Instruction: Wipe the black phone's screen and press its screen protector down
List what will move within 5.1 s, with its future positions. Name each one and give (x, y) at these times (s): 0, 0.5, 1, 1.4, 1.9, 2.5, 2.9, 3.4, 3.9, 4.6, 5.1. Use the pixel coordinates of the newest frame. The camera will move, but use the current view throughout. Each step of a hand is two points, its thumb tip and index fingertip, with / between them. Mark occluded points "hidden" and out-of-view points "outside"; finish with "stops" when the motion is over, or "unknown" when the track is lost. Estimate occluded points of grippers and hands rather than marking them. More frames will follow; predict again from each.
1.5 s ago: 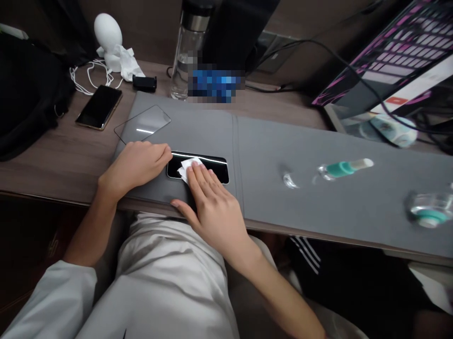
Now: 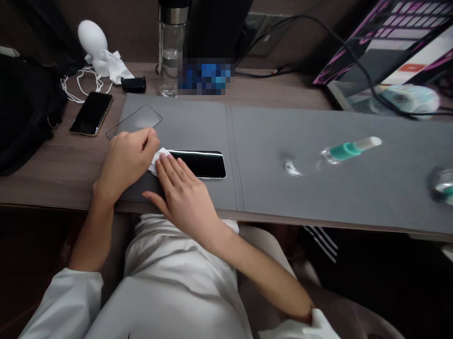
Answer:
folded white tissue: (159, 161) (162, 157) (162, 155) (164, 169) (230, 157) (257, 151) (258, 150) (270, 149) stops
clear glass screen protector: (135, 122) (135, 122) (135, 122) (135, 122) (135, 122) (138, 124) (137, 120) (200, 161) (208, 161) (203, 160) (202, 160)
left hand: (151, 135)/(144, 155) (152, 137)/(144, 154) (153, 138)/(144, 153) (153, 138)/(143, 154) (154, 137)/(145, 156) (141, 141)/(129, 110) (139, 137)/(130, 109) (187, 176)/(196, 150) (192, 180)/(196, 152) (182, 172)/(186, 156) (180, 171)/(184, 158)
right hand: (144, 192)/(155, 161) (146, 183)/(155, 156) (146, 182)/(158, 155) (174, 188)/(159, 170) (251, 174)/(227, 157) (253, 159)/(252, 132) (253, 157)/(249, 131) (217, 181)/(229, 135) (220, 179)/(228, 145) (220, 177)/(227, 143) (219, 177)/(222, 151)

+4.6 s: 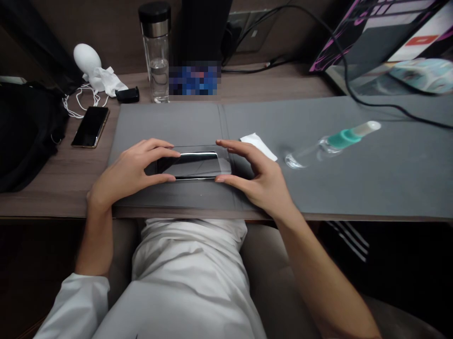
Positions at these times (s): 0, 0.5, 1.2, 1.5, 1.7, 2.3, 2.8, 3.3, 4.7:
clear glass screen protector: (195, 163) (194, 163) (200, 174) (203, 184) (204, 190) (204, 154) (194, 162) (191, 162) (187, 165)
left hand: (176, 176)/(180, 159) (174, 175)/(177, 161) (170, 146)/(186, 165) (167, 160)/(189, 177) (171, 169)/(193, 191) (177, 178)/(192, 152) (184, 181)/(190, 150) (178, 180)/(184, 148) (166, 179)/(171, 148)
right hand: (214, 177)/(219, 144) (213, 178)/(213, 152) (222, 194)/(228, 166) (231, 205)/(243, 180) (234, 212)/(235, 188) (240, 187)/(251, 133) (210, 178)/(211, 140) (208, 177)/(208, 145) (208, 177)/(207, 146)

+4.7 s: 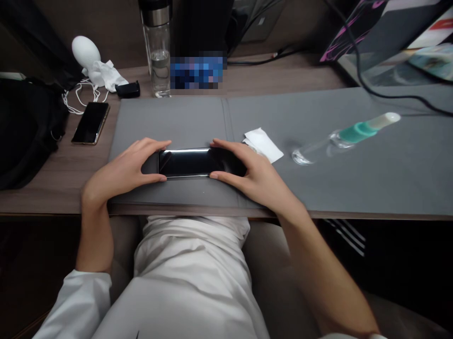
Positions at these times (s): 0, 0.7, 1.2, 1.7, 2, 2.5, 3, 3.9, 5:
left hand: (167, 176)/(172, 144) (166, 175)/(170, 146) (155, 170)/(162, 159) (157, 171)/(163, 161) (165, 174)/(164, 153) (169, 174)/(167, 152) stops

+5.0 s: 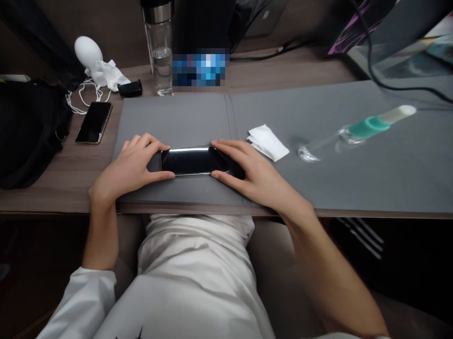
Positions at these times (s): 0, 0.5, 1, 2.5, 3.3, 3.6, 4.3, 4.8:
right hand: (213, 172)/(208, 144) (214, 174)/(207, 145) (212, 176)/(208, 144) (217, 172)/(216, 139) (215, 173)/(217, 139) (215, 173)/(216, 140) (217, 174)/(217, 144) (165, 186)/(162, 168)

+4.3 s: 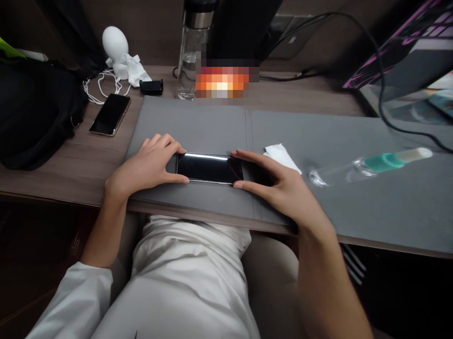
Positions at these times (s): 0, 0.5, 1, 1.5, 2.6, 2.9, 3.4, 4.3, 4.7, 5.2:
right hand: (232, 183)/(235, 153) (181, 188)/(177, 168) (180, 182)/(174, 167) (186, 178)/(178, 167) (217, 175)/(204, 167) (231, 173)/(212, 166) (257, 173)/(224, 166) (272, 164)/(234, 166) (275, 162)/(237, 165) (286, 156)/(275, 141)

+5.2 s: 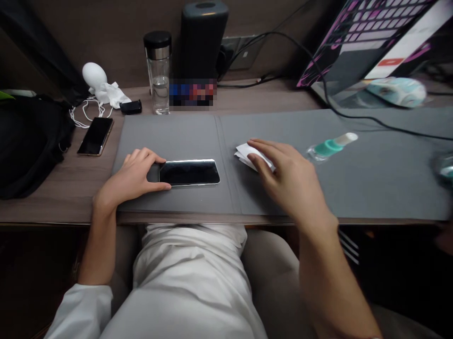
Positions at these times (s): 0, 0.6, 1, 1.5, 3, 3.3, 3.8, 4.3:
folded white tissue: (251, 156) (245, 150) (199, 174) (200, 164) (189, 180) (184, 169) (180, 181) (173, 176)
right hand: (250, 156)/(241, 144) (251, 156)/(243, 157) (212, 188)/(198, 178) (209, 176)/(201, 165) (195, 196)/(194, 180) (191, 182)/(189, 168) (184, 199)/(183, 180) (174, 196)/(175, 175)

